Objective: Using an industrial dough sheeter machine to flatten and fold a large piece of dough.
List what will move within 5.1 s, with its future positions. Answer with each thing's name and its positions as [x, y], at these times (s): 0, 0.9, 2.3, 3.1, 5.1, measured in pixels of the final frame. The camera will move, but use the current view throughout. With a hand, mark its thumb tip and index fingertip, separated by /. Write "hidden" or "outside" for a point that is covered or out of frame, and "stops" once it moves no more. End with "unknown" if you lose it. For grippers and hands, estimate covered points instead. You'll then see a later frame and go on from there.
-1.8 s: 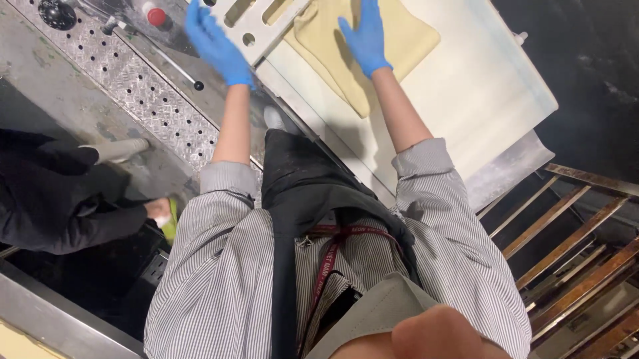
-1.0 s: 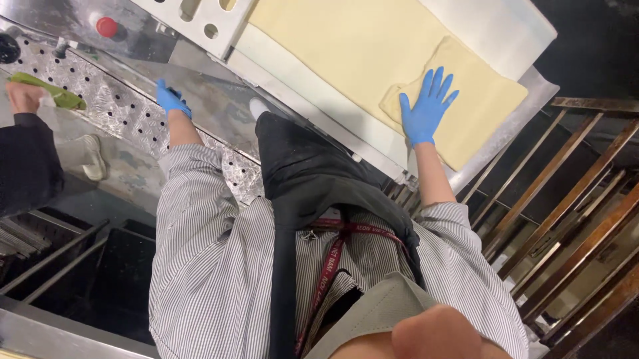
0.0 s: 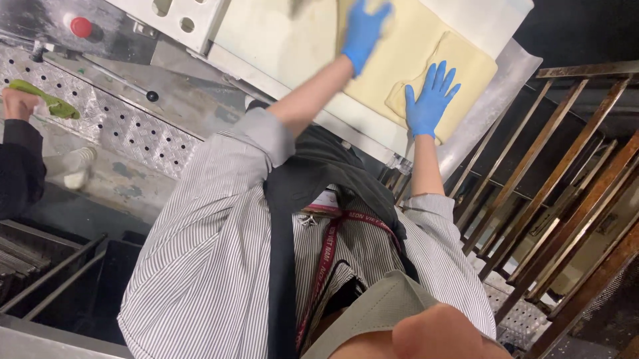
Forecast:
pale yellow dough sheet: [414, 65] [427, 80] [392, 54] [392, 63] outside
thin metal direction lever with small black knobs: [120, 80] [102, 79] hidden hidden hidden
left hand: [389, 5]/[378, 4] [124, 72]/[136, 83] [419, 12]/outside [405, 18]/[406, 2] outside
right hand: [405, 86]/[435, 64] [399, 105]/[411, 95] [382, 81]/[377, 78] [423, 105]/[417, 112] [435, 9]/outside

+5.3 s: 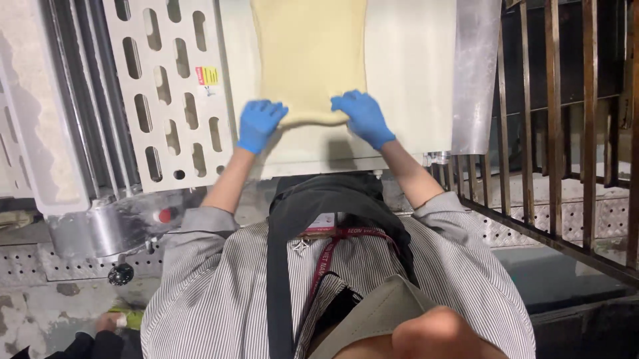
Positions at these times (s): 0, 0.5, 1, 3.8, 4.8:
pale yellow dough sheet: [310, 60] [304, 62] [292, 55] [273, 102] hidden
thickness lever with large black ball knob: [121, 273] [121, 273] [121, 273] [62, 246] [50, 256]
left hand: [279, 120]/[285, 109] [275, 40]/[249, 45] [263, 60]/[255, 67] [52, 232]/[70, 231] [44, 238]/[64, 238]
right hand: [345, 113]/[333, 107] [340, 40]/[349, 43] [347, 63]/[351, 72] [320, 77]/[326, 67] unknown

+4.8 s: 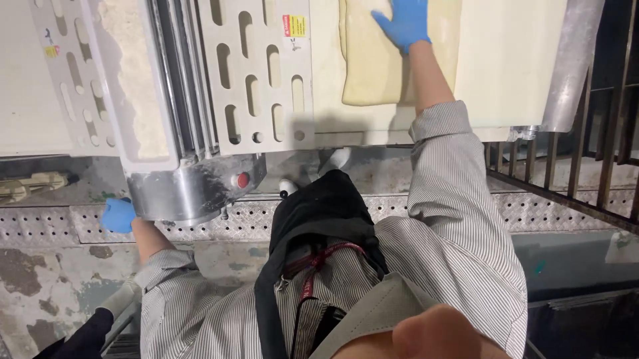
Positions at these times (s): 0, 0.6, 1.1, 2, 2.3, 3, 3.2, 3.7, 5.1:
thickness lever with large black ball knob: [117, 214] [118, 204] [118, 204] [110, 199] [109, 204] [108, 207] [103, 206] [74, 228] [78, 233]
thin metal direction lever with small black knobs: [260, 196] [256, 194] [247, 202] [249, 196] [249, 196] [244, 195] stops
left hand: [108, 195]/[125, 197] [199, 195]/[185, 184] [145, 185]/[145, 181] [99, 178]/[111, 184] [94, 183]/[111, 191] [91, 186]/[113, 189] [87, 187]/[109, 189] [61, 208]/[79, 209] [112, 201]/[103, 188]

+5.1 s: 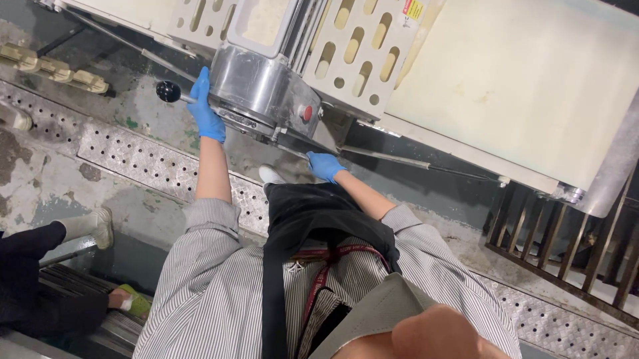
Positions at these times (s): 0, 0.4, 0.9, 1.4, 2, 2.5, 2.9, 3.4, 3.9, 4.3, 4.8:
thickness lever with large black ball knob: [168, 91] [167, 93] [167, 93] [173, 93] [174, 97] [174, 97] [185, 103] stops
left hand: [207, 83]/[204, 71] [211, 86]/[202, 76] [229, 95]/[198, 87] [228, 92]/[194, 88] [222, 78]/[188, 105] [222, 80]/[185, 105] [224, 83]/[197, 103] [233, 97]/[205, 80] [246, 114]/[235, 91] stops
right hand: [309, 164]/[310, 159] [309, 166]/[308, 157] [311, 165]/[308, 155] [316, 175]/[306, 146] [314, 173]/[305, 147] [313, 173]/[304, 146] [308, 170]/[306, 156] stops

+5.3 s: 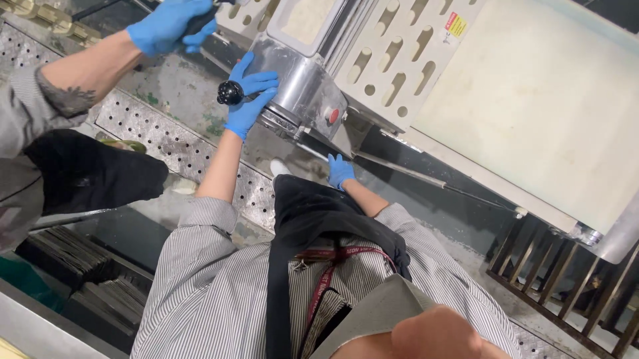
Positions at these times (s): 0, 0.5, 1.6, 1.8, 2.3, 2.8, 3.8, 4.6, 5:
thickness lever with large black ball knob: [230, 93] [231, 92] [233, 93] [235, 94] [239, 98] [241, 99] [240, 96] [241, 98] [253, 106]
left hand: [275, 93]/[250, 55] [274, 89]/[249, 57] [281, 95]/[275, 80] [284, 97]/[273, 73] [277, 93]/[276, 80] [291, 109]/[281, 87] [288, 107]/[280, 85] [289, 108]/[278, 81] [295, 111]/[295, 97]
right hand: [327, 178]/[331, 153] [327, 177]/[329, 153] [328, 172]/[330, 153] [326, 167]/[326, 156] [321, 163]/[323, 158] [324, 164]/[326, 160] [325, 164]/[326, 157] [323, 174]/[327, 149] [322, 181]/[329, 149]

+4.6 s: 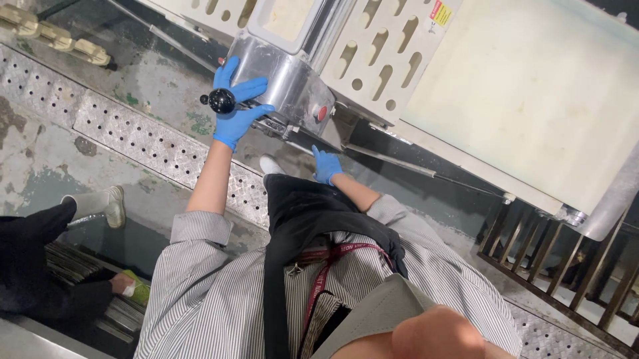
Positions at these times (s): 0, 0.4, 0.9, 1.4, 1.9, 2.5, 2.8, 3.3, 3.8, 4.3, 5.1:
thickness lever with large black ball knob: [222, 101] [235, 108] [236, 108] [235, 108] [235, 108] [246, 112] [246, 113] [246, 113] [247, 113] [247, 113] [255, 120]
left hand: [273, 108]/[259, 80] [279, 111]/[278, 96] [286, 117]/[280, 96] [285, 118]/[279, 96] [283, 117]/[279, 100] [287, 115]/[286, 106] [289, 117]/[285, 106] [289, 117]/[285, 105] [290, 116]/[285, 105] stops

